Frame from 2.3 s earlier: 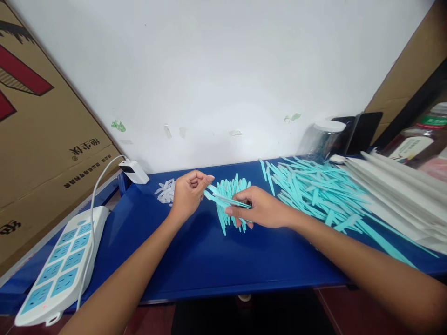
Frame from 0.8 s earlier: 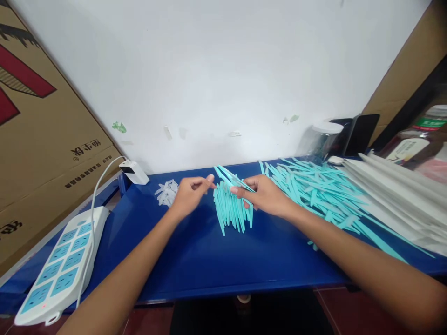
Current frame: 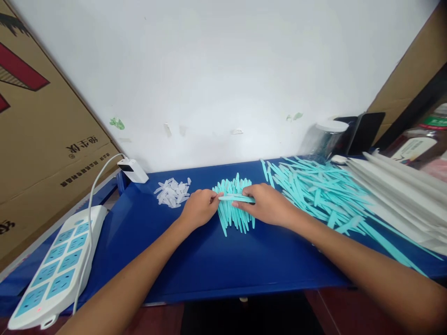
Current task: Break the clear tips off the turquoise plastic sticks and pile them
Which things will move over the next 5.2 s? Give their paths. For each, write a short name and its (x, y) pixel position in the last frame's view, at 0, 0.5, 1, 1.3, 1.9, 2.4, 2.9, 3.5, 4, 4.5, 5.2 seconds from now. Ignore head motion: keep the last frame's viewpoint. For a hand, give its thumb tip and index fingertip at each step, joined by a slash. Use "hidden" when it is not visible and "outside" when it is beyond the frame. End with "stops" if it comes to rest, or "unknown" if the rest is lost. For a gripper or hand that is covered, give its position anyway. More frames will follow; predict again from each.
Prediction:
small bunch of turquoise sticks: (236, 198) (238, 188) (240, 186) (241, 186) (242, 186) (243, 187) (243, 189) (240, 188) (238, 196) (238, 200) (256, 183)
turquoise plastic stick: hidden hidden hidden hidden hidden (248, 205) (255, 213) (258, 217) (255, 213) (253, 230) (232, 186)
left hand: (223, 195)/(212, 210) (227, 191)/(220, 204) (227, 193)/(223, 199) (229, 196)/(221, 203) (220, 185)/(220, 198) (226, 191)/(220, 200) (231, 198)/(230, 205) (234, 203)/(233, 206) (231, 200)/(230, 204) (238, 214)/(233, 219) (210, 180)/(207, 187)
right hand: (233, 204)/(253, 208) (235, 190)/(240, 196) (237, 188)/(243, 192) (236, 188)/(242, 194) (238, 186)/(241, 191) (235, 189)/(241, 194) (235, 190)/(239, 199) (242, 186)/(243, 196) (240, 195)/(236, 199) (239, 202)/(238, 208) (257, 184)/(256, 186)

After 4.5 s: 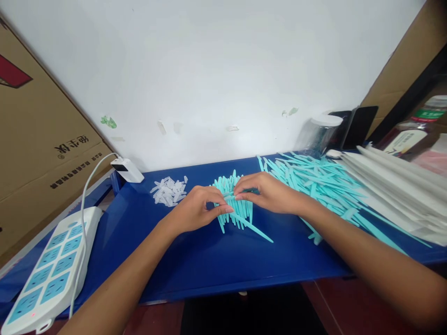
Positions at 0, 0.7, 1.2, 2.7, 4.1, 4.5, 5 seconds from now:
small bunch of turquoise sticks: (235, 196) (253, 179) (256, 197) hidden hidden hidden hidden
turquoise plastic stick: (250, 226) (228, 183) (227, 179) hidden hidden hidden hidden
small bunch of turquoise sticks: hidden hidden hidden hidden (278, 139) (237, 179) (238, 178)
left hand: (234, 211)/(230, 216) (206, 178)/(203, 185) (205, 176)/(203, 183) (174, 183)/(169, 186) (193, 177)/(188, 184) (222, 187)/(220, 191) (211, 176)/(209, 191)
right hand: (236, 198)/(235, 204) (253, 180)/(253, 182) (249, 186)/(250, 183) (261, 167)/(281, 170) (275, 147)/(279, 145) (236, 189)/(243, 189) (239, 183)/(248, 187)

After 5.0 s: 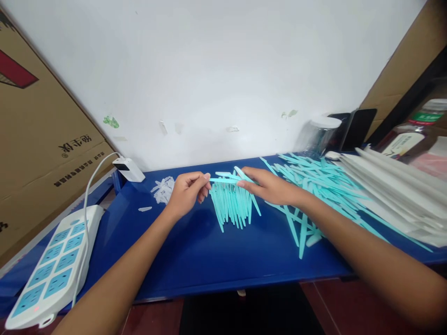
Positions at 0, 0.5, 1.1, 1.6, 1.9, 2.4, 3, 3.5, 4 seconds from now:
small bunch of turquoise sticks: (237, 178) (250, 161) (232, 195) (228, 198) (230, 191) (234, 195) (234, 193) (249, 179) (255, 179)
left hand: (211, 175)/(209, 190) (223, 183)/(226, 190) (216, 179)/(213, 185) (208, 174)/(197, 194) (197, 167)/(192, 190) (211, 175)/(201, 196) (213, 176)/(201, 198) (178, 163)/(169, 180) (176, 176)/(169, 184)
right hand: (239, 183)/(248, 187) (240, 163)/(239, 173) (229, 210)/(243, 211) (226, 209)/(236, 210) (231, 186)/(234, 201) (223, 207)/(229, 205) (228, 211)/(235, 214) (241, 181)/(246, 184) (244, 184)/(254, 187)

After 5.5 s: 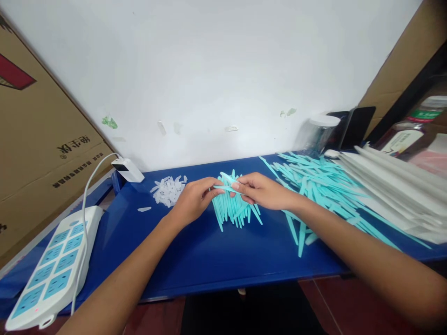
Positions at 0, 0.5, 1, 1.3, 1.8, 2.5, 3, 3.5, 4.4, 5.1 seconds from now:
small bunch of turquoise sticks: (233, 185) (234, 196) (229, 194) (241, 179) (253, 202) hidden hidden hidden hidden hidden
small bunch of turquoise sticks: hidden hidden hidden hidden hidden hidden hidden hidden (277, 173) (234, 186)
left hand: (224, 191)/(224, 190) (229, 196)/(227, 207) (225, 192)/(220, 205) (190, 168)/(185, 184) (178, 184)/(170, 189) (211, 190)/(197, 198) (220, 197)/(204, 204) (220, 196)/(205, 203) (219, 196)/(205, 203) (221, 188)/(218, 189)
right hand: (231, 186)/(233, 200) (232, 194)/(241, 213) (232, 202)/(236, 207) (244, 183)/(250, 192) (247, 177)/(256, 188) (249, 184)/(276, 199) (264, 203)/(279, 200) (273, 190)/(287, 188) (273, 176)/(279, 178) (234, 195)/(240, 196)

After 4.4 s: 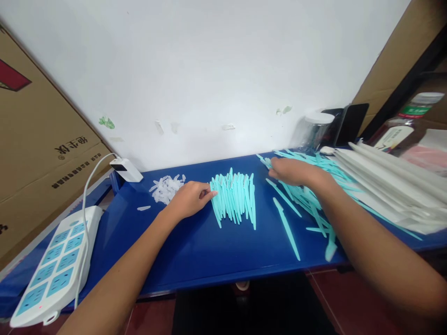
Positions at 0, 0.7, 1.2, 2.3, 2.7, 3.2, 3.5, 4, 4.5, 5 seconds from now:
small bunch of turquoise sticks: (274, 169) (231, 183) (231, 185) (247, 178) (248, 187) (250, 187) (249, 181) (238, 185) (246, 173) (247, 174)
turquoise plastic stick: hidden hidden (230, 194) (215, 183) (216, 184) (215, 185) (216, 184) (221, 193) (225, 184) (236, 186)
left hand: (217, 193)/(204, 201) (219, 185)/(216, 186) (214, 181)/(203, 194) (200, 171)/(188, 187) (199, 172)/(187, 186) (201, 172)/(187, 186) (200, 173)/(188, 187) (210, 178)/(196, 191) (199, 169)/(188, 186) (193, 166)/(181, 183)
right hand: (270, 173)/(275, 175) (231, 192)/(237, 193) (231, 185)/(245, 190) (246, 184)/(258, 192) (246, 197)/(248, 187) (250, 194)/(263, 198) (240, 188)/(255, 194) (226, 199)/(238, 201) (236, 190)/(248, 192) (242, 189)/(256, 190)

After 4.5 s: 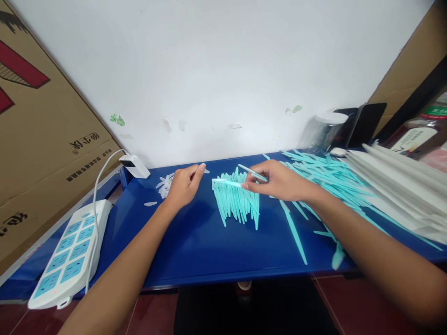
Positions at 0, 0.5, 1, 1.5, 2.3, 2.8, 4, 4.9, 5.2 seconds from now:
small bunch of turquoise sticks: (253, 173) (253, 174) (247, 182) (239, 191) (238, 183) (236, 193) (255, 195) hidden hidden
turquoise plastic stick: (231, 183) (241, 186) hidden hidden hidden hidden hidden hidden hidden
left hand: (205, 167)/(194, 184) (199, 164)/(187, 180) (184, 176)/(179, 178) (224, 186)/(217, 195) (231, 193)/(224, 201) (230, 193)/(222, 203) (200, 188)/(197, 181) (198, 182)/(195, 183) (199, 182)/(195, 185)
right hand: (242, 190)/(254, 192) (248, 188)/(262, 190) (244, 189)/(249, 192) (235, 198)/(233, 199) (240, 184)/(240, 191) (238, 203)/(241, 205) (256, 177)/(264, 180) (285, 208)/(302, 204) (282, 215)/(298, 205)

